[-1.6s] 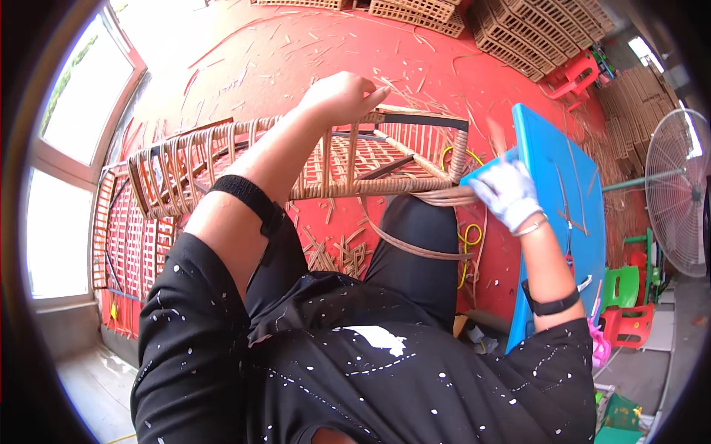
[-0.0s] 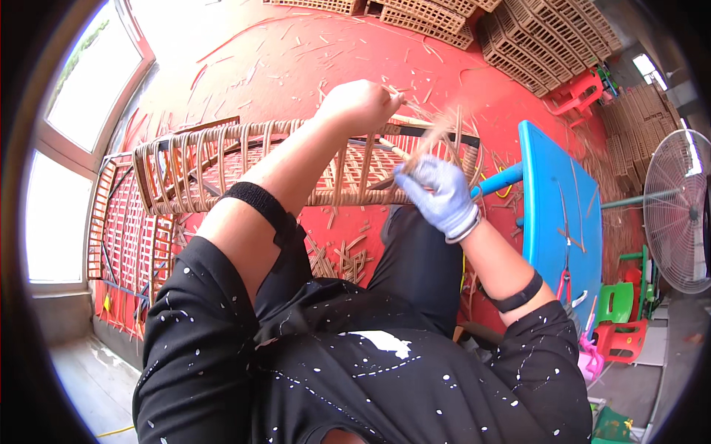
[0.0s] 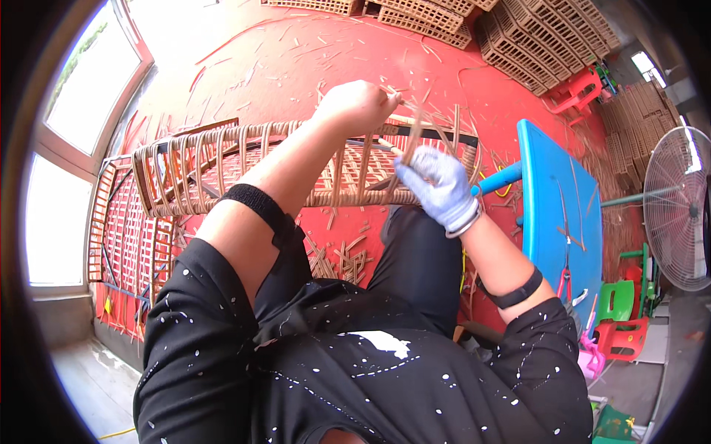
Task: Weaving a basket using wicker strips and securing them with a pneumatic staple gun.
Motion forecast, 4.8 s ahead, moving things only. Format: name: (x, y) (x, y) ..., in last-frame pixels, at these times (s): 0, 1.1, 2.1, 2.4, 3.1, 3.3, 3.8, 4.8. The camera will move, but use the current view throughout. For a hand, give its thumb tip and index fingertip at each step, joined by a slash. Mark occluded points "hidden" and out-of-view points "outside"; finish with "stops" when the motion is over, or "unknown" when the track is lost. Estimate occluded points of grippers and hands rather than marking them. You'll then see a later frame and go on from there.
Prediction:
long tan wicker strip: (450, 271) (450, 271) (450, 271) (450, 271) (408, 97) (396, 89) (390, 123) (396, 137)
tan wicker strip: (413, 135) (487, 155) stops
left hand: (402, 99)/(371, 118) (396, 100)/(368, 115) (395, 103)/(367, 117) (395, 103)/(367, 116) (392, 96)/(369, 111) (393, 98)/(369, 111) (396, 126)/(385, 119) (396, 125)/(378, 127)
right hand: (401, 170)/(404, 170) (433, 130)/(431, 126) (497, 204)/(493, 214) (435, 244)/(436, 231) (394, 134)/(402, 136) (395, 115)/(403, 118) (388, 125)/(392, 125) (393, 145)/(396, 164)

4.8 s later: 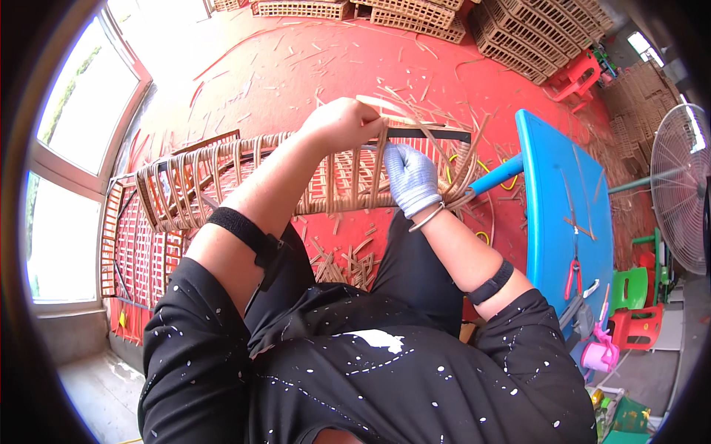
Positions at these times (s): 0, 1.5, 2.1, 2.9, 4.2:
long tan wicker strip: (383, 139) (395, 131) (390, 136) (394, 128) (396, 143)
left hand: (385, 127)/(370, 130) (392, 136)/(387, 130) (397, 131)/(387, 135) stops
right hand: (385, 147)/(390, 165) (384, 111)/(394, 112) (400, 141)/(402, 150) (391, 117)/(399, 117) (410, 152)/(409, 144)

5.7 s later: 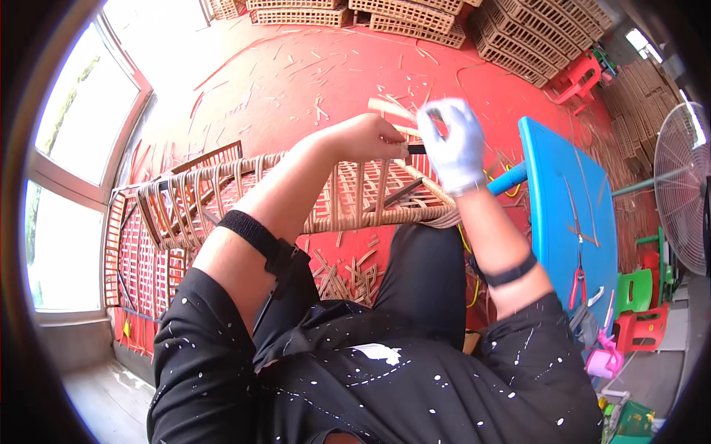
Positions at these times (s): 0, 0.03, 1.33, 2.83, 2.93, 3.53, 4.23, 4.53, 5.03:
long tan wicker strip: (394, 111) (404, 126) (408, 142) (394, 150) (395, 151) (417, 104) (388, 106) (387, 109) (384, 131)
left hand: (404, 155)/(395, 149) (405, 154)/(396, 148) (392, 154)/(385, 145) (384, 165)/(375, 173) (384, 163)/(375, 172) (388, 160)/(379, 140) (389, 159)/(385, 134) (393, 157)/(391, 137) (394, 157)/(392, 143)
right hand: (417, 122)/(422, 123) (426, 128)/(433, 130) (413, 143)/(404, 153) (409, 172)/(401, 182) (409, 175)/(401, 185) (410, 118)/(407, 132) (385, 116)/(389, 123) (383, 121)/(390, 127) (460, 131)/(463, 121)

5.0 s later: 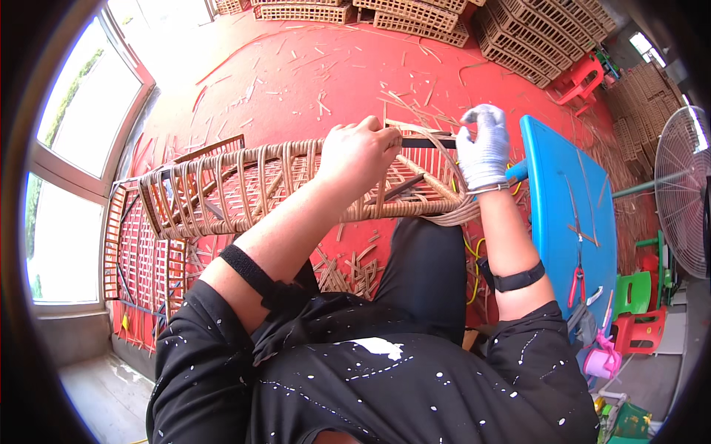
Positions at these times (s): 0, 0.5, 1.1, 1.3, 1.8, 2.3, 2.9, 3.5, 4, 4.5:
woven wicker basket frame: (303, 183) (305, 185) (306, 186) (304, 186) (305, 185) (305, 183) (314, 186) (317, 181) (327, 179) (357, 182)
long tan wicker strip: (387, 124) (400, 158) (402, 157) (397, 112) (399, 134) (401, 137) (401, 146) (407, 147) (437, 169) (427, 170)
left hand: (396, 151)/(394, 137) (392, 150)/(390, 140) (396, 137)/(385, 142) (393, 137)/(379, 143) (394, 138)/(385, 140) (403, 146)/(401, 136) (402, 145)/(399, 138) (401, 152)/(395, 140) (422, 129)/(393, 143) (415, 118)/(391, 137)
right hand: (461, 127)/(465, 116) (429, 167)/(437, 152) (412, 159)/(412, 181) (416, 126)/(416, 148) (397, 124)/(407, 126) (393, 137)/(408, 128) (406, 148)/(405, 157) (408, 144)/(409, 162) (458, 188)/(451, 191) (603, 298)/(594, 311)

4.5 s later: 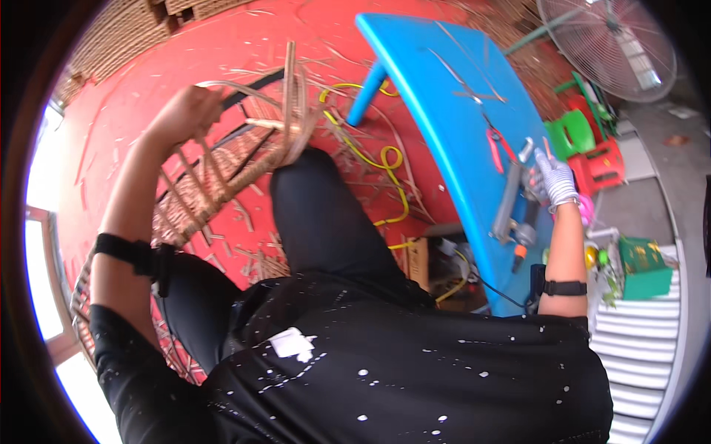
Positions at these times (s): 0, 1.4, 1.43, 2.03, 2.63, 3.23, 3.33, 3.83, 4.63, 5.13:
woven wicker basket frame: (206, 178) (180, 200) (179, 202) (172, 207) (169, 210) (168, 210) (169, 209) (177, 201) (189, 183) (174, 199)
long tan wicker strip: (262, 123) (249, 132) (248, 134) hidden hidden hidden hidden hidden hidden hidden
grey pneumatic staple gun: (522, 200) (478, 116) (459, 107) (243, 104) (243, 104) (245, 106) (250, 104) (339, 107) (520, 213) hidden
left hand: (223, 86)/(213, 116) (233, 87)/(221, 117) (234, 87)/(221, 116) (237, 84)/(227, 117) (237, 84)/(229, 113) (238, 85)/(228, 114) (238, 85)/(228, 113) (231, 83)/(220, 115) (204, 82)/(209, 99) (204, 80)/(219, 104)
right hand: (535, 148)/(532, 166) (486, 137)/(477, 122) (468, 133)/(461, 116) (295, 126)/(292, 106) (292, 126)/(291, 110) (294, 129)/(291, 112) (296, 125)/(293, 112) (351, 139)/(352, 120) (531, 203)/(532, 213) (475, 134)/(496, 153)

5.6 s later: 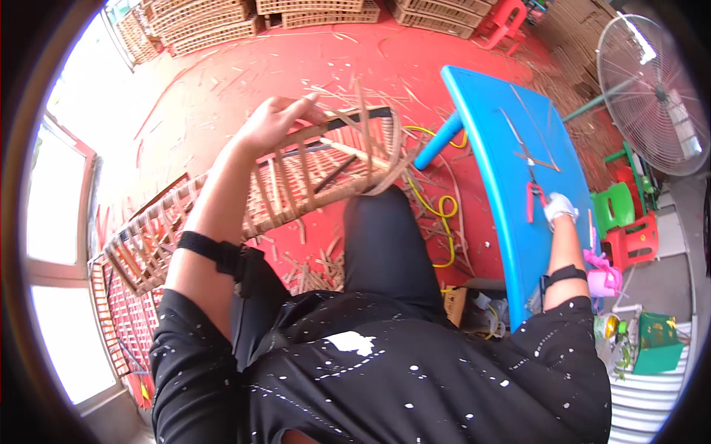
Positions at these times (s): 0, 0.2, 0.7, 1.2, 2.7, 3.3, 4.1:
red-handled scissors: (534, 192) (532, 190) (551, 185) (381, 132) (373, 123) (534, 186) (527, 195)
right hand: (549, 205)/(549, 201) (531, 194)/(545, 202) (540, 193)/(553, 188) (412, 145)/(415, 118) (406, 130)/(405, 108) (527, 197)/(545, 185) (375, 189)/(377, 172)

